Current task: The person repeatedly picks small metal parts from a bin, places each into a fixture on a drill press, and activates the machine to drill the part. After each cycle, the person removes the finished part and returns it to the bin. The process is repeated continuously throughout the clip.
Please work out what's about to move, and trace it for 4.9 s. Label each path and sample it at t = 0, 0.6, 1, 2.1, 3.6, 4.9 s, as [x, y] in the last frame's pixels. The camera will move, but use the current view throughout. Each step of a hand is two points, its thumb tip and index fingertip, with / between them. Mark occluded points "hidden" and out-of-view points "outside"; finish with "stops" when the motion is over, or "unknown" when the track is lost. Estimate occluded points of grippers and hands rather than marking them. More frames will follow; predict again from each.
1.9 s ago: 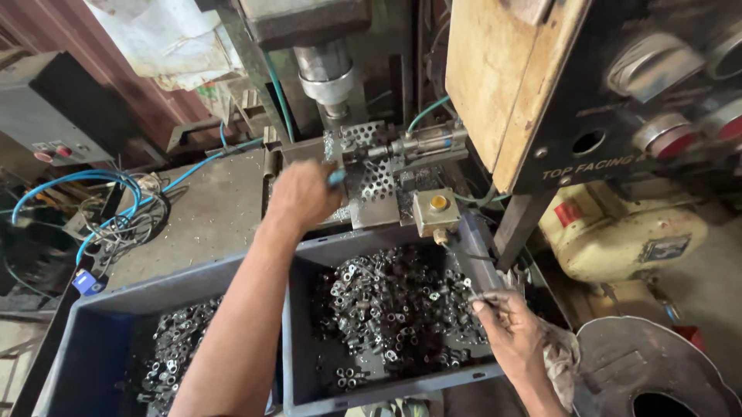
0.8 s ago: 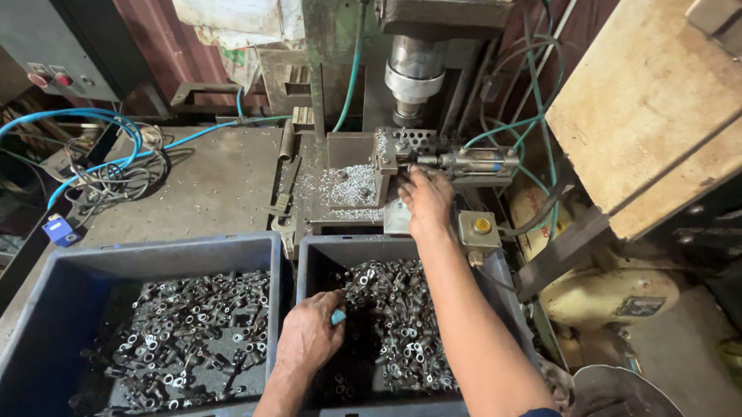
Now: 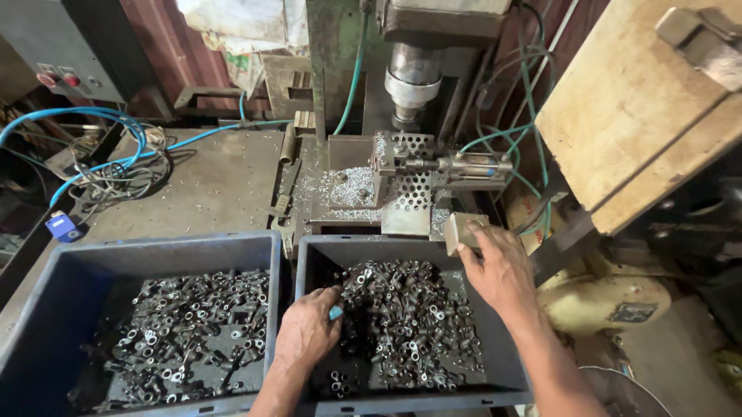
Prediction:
thin metal rod tool with blue handle: [337, 307] [203, 272] [200, 286] [353, 340] [320, 321] [377, 183]
small metal eyelet part: hidden hidden hidden [399, 369] [520, 321] [490, 323]
left hand: [338, 313]/[340, 289] [219, 294]/[214, 286] [221, 318]/[216, 326] [377, 366]/[380, 368] [350, 354]/[343, 335] [359, 186]/[362, 184]
right hand: [463, 241]/[473, 216] [477, 345]/[492, 318] [477, 346]/[485, 326] [390, 379]/[387, 354] [518, 332]/[524, 324] [486, 339]/[487, 329]

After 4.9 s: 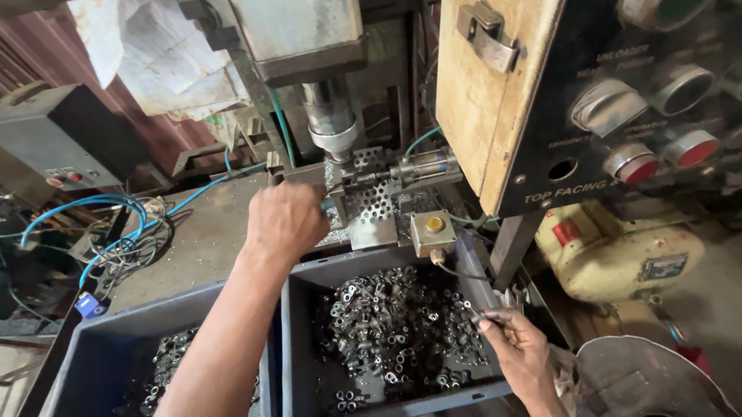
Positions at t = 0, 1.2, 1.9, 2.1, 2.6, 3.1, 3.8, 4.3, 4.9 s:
thin metal rod tool with blue handle: [329, 203] [326, 327] [327, 328] [325, 328] [313, 301] [198, 325] [220, 329] [197, 345] [366, 351]
small metal eyelet part: [474, 313] [373, 228] [354, 187] [347, 180] stops
small metal eyelet part: hidden hidden hidden hidden hidden hidden hidden [247, 347] [397, 388]
left hand: [311, 210]/[316, 207] [327, 326]/[326, 312] [328, 327]/[327, 310] [328, 326]/[327, 309] [318, 316]/[314, 300] [214, 345]/[212, 338] [226, 361]/[227, 369] [242, 359]/[234, 360] [366, 416]/[365, 389]
right hand: [485, 327]/[484, 317] [396, 226]/[394, 223] [372, 188]/[372, 183] [379, 214]/[379, 194] [435, 257]/[443, 221] [487, 332]/[497, 302] [481, 338]/[487, 313] [453, 343]/[456, 320] [414, 386]/[408, 381]

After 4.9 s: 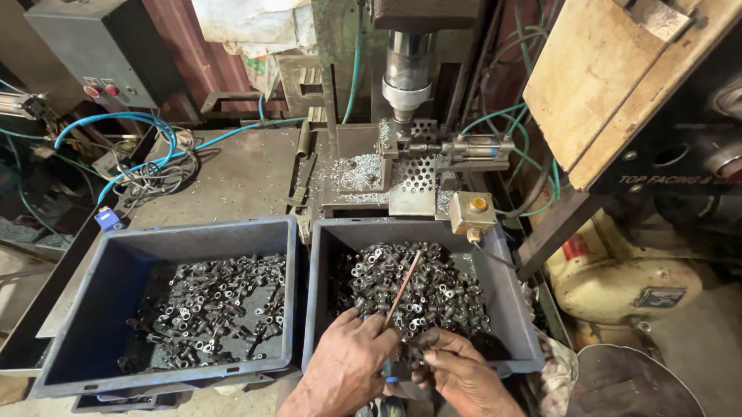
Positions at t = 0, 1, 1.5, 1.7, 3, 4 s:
thin metal rod tool with blue handle: [392, 313] [340, 291] [340, 284] [340, 282] [401, 157] [352, 292]
small metal eyelet part: [414, 353] [527, 290] [514, 285] [519, 283] [509, 289] [414, 168]
left hand: [383, 373]/[387, 347] [358, 322]/[355, 311] [350, 322]/[342, 276] [346, 323]/[333, 272] [383, 154]/[379, 158] [353, 295]/[355, 277]
right hand: [428, 355]/[422, 350] [538, 304]/[541, 294] [519, 305]/[520, 295] [522, 301]/[525, 290] [511, 313]/[514, 302] [426, 167]/[427, 165]

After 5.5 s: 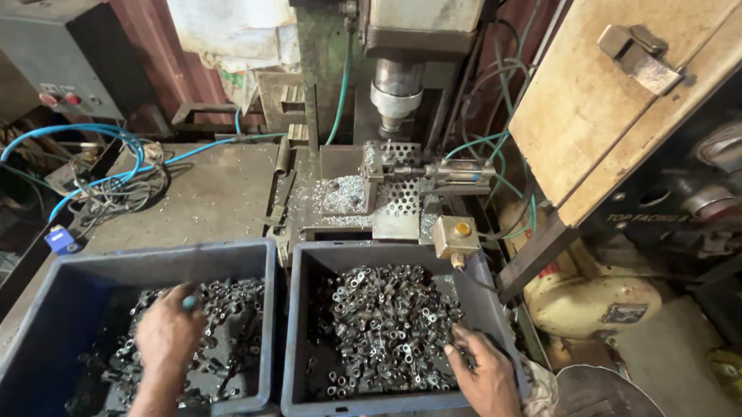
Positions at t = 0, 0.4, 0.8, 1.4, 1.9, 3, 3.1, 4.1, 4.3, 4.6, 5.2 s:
thin metal rod tool with blue handle: [191, 290] [146, 302] [150, 307] [367, 384] [336, 321] [322, 309] [324, 307] [334, 216] [370, 183] [387, 167] [324, 255]
small metal eyelet part: hidden hidden hidden [383, 350] [453, 329] [498, 310] [497, 310] [480, 316] stops
left hand: [196, 302]/[194, 287] [165, 335]/[162, 344] [175, 337]/[169, 344] [375, 371]/[374, 352] [362, 359]/[358, 345] [329, 350]/[327, 311] [328, 352]/[322, 303] [337, 222]/[340, 208] [353, 187]/[356, 185] [369, 175]/[364, 181] [330, 263]/[326, 250]
right hand: [451, 349]/[458, 327] [453, 350]/[460, 332] [453, 351]/[459, 333] [396, 344]/[382, 346] [459, 330]/[452, 322] [504, 325]/[508, 317] [503, 325]/[506, 316] [483, 334]/[485, 323] [481, 335]/[483, 324] [483, 338]/[485, 327] [482, 330]/[484, 323]

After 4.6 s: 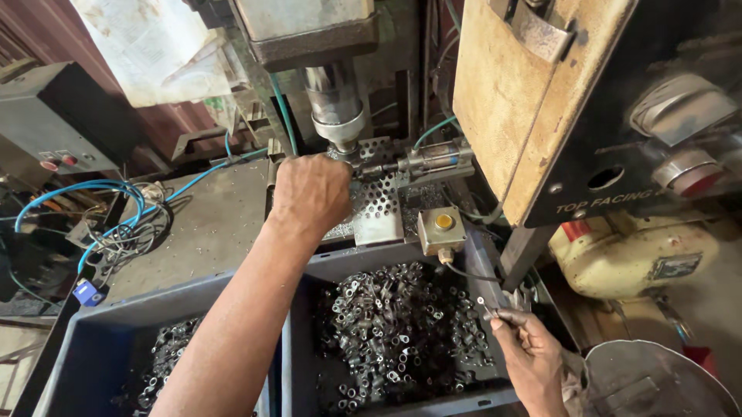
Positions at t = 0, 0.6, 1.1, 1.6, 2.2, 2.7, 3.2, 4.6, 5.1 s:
thin metal rod tool with blue handle: [351, 169] [313, 268] [329, 315] [332, 314] [334, 305] [208, 307] [237, 328] [331, 379] [327, 330]
small metal eyelet part: [486, 308] [484, 306] [372, 194] [364, 175] [353, 173] stops
small metal eyelet part: hidden hidden hidden hidden hidden hidden hidden [377, 363] [496, 297]
left hand: [333, 183]/[331, 189] [320, 275]/[315, 263] [330, 318]/[330, 301] [330, 322]/[329, 301] [330, 319]/[328, 295] [218, 320]/[216, 306] [250, 359]/[251, 359] [363, 375]/[361, 367] [345, 363]/[342, 350]
right hand: [497, 326]/[498, 313] [495, 317]/[496, 309] [393, 193]/[394, 190] [382, 168]/[384, 167] [446, 233]/[459, 213] [464, 345]/[469, 323] [460, 345]/[465, 324] [378, 375]/[369, 352] [492, 309]/[494, 286]

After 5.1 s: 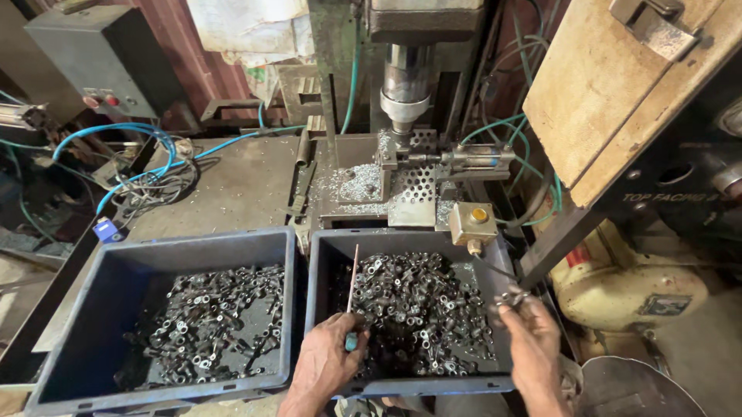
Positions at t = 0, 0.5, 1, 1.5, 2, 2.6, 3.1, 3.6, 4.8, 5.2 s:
thin metal rod tool with blue handle: [350, 301] [355, 304] [358, 329] [358, 336] [370, 187] [399, 167] [335, 297] [353, 310] [344, 278] [239, 276]
small metal eyelet part: [509, 299] [512, 299] [523, 294] [512, 306] [503, 305] [494, 309] [475, 269] [416, 173] [414, 156] [414, 156]
left hand: [364, 334]/[362, 323] [355, 340]/[361, 309] [358, 339]/[360, 314] [358, 339]/[361, 320] [363, 194]/[365, 185] [380, 169]/[379, 168] [342, 297]/[341, 284] [352, 312]/[353, 291] [345, 294]/[342, 277] [246, 300]/[245, 295]
right hand: [504, 310]/[509, 289] [512, 315]/[518, 298] [529, 310]/[534, 302] [512, 317]/[518, 303] [506, 322]/[510, 313] [500, 327]/[504, 317] [486, 280]/[487, 271] [425, 171]/[425, 171] [459, 327]/[469, 302] [462, 336]/[469, 318]

